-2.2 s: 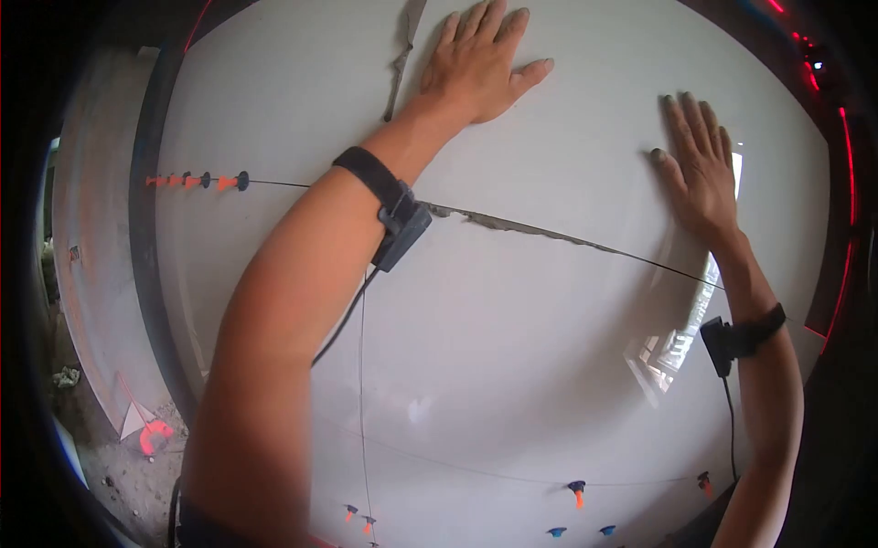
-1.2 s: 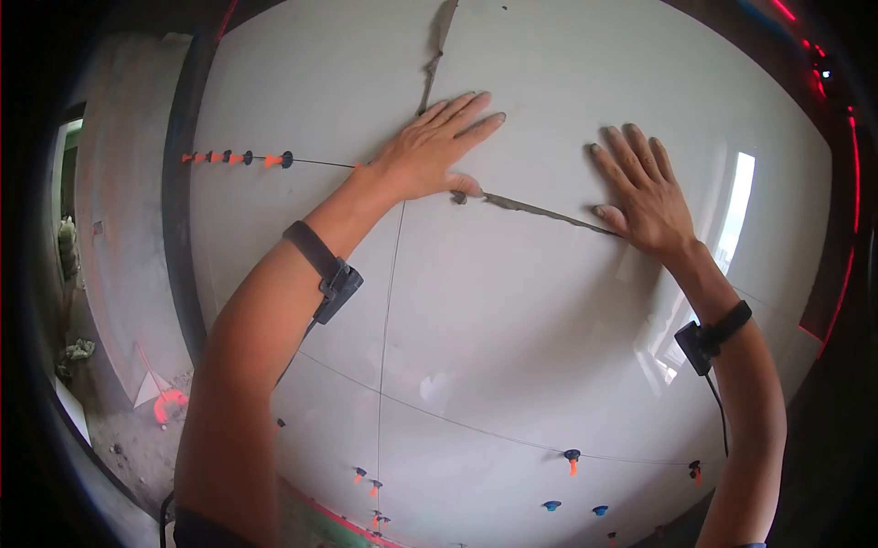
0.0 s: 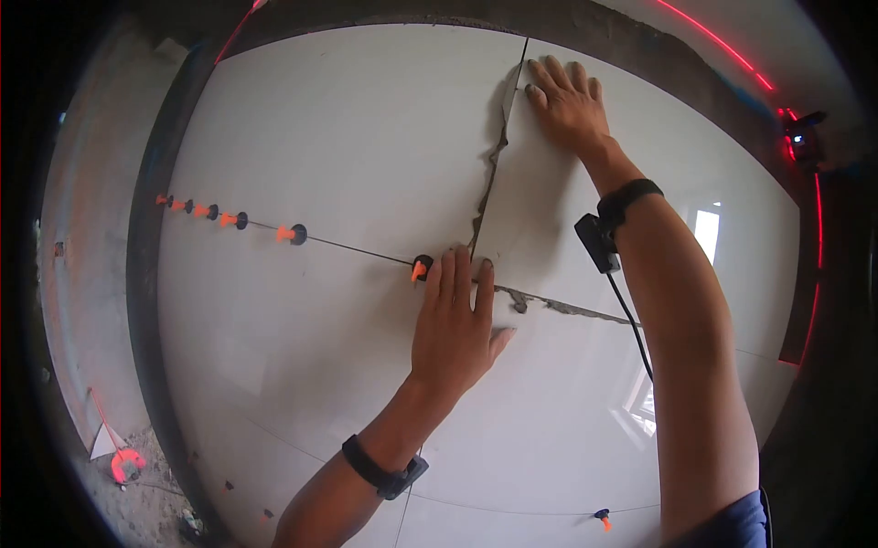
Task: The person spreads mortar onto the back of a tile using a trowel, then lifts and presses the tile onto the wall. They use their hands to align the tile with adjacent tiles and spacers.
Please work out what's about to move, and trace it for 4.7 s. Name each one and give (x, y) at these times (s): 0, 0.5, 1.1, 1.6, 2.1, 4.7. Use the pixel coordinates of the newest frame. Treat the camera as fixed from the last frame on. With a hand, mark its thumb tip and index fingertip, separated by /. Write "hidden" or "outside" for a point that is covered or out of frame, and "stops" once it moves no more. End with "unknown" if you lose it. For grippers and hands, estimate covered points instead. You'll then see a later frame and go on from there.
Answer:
large glossy white tile: (665, 185) (663, 183) (642, 182) (639, 184) (641, 181) hidden
left hand: (509, 329)/(486, 267) (501, 340)/(482, 279) (455, 361)/(449, 298) (496, 352)/(475, 283) (524, 381)/(525, 317) unknown
right hand: (534, 91)/(538, 62) (524, 76)/(531, 51) (552, 177)/(562, 138) stops

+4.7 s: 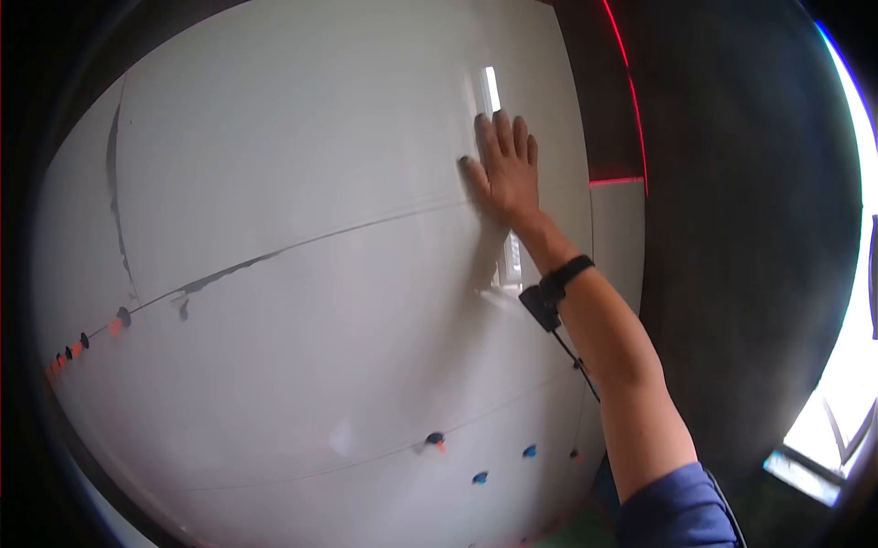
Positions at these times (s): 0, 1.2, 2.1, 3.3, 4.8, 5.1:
large glossy white tile: hidden (342, 93) (392, 67) (500, 108) (553, 102) (546, 112)

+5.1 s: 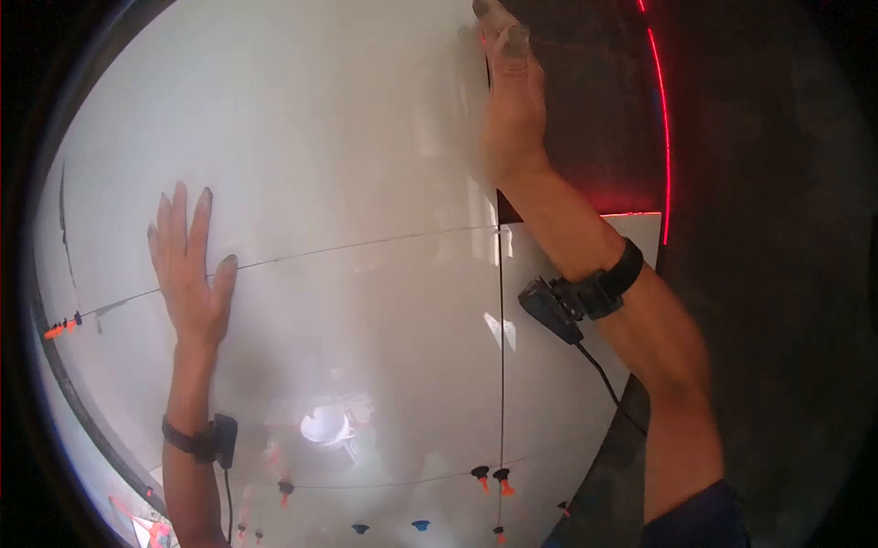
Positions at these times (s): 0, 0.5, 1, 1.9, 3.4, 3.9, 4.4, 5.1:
large glossy white tile: (240, 96) (197, 37) (128, 91) (62, 200) hidden hidden hidden hidden
left hand: (229, 250)/(204, 194) (223, 247)/(192, 191) (230, 340)/(185, 258) (89, 364)/(70, 333) (87, 367)/(60, 334) (89, 367)/(68, 334) stops
right hand: (511, 27)/(482, 3) (446, 62)/(472, 5) (458, 89)/(467, 12) (74, 270)/(63, 234) unknown

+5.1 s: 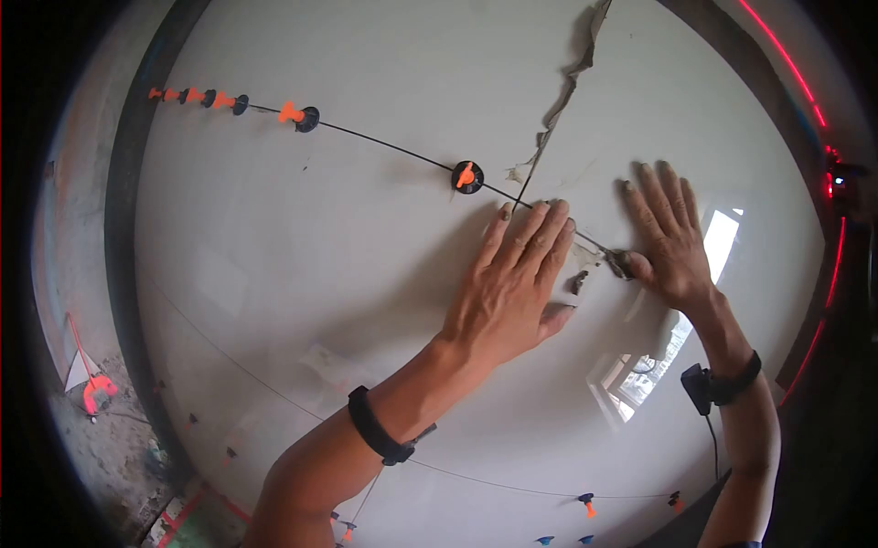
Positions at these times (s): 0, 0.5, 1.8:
large glossy white tile: (707, 148) (766, 170) (766, 170)
left hand: (571, 308)/(566, 227) (545, 328)/(558, 242) (749, 465)/(735, 444)
right hand: (618, 258)/(629, 184) (682, 323)/(679, 244) outside

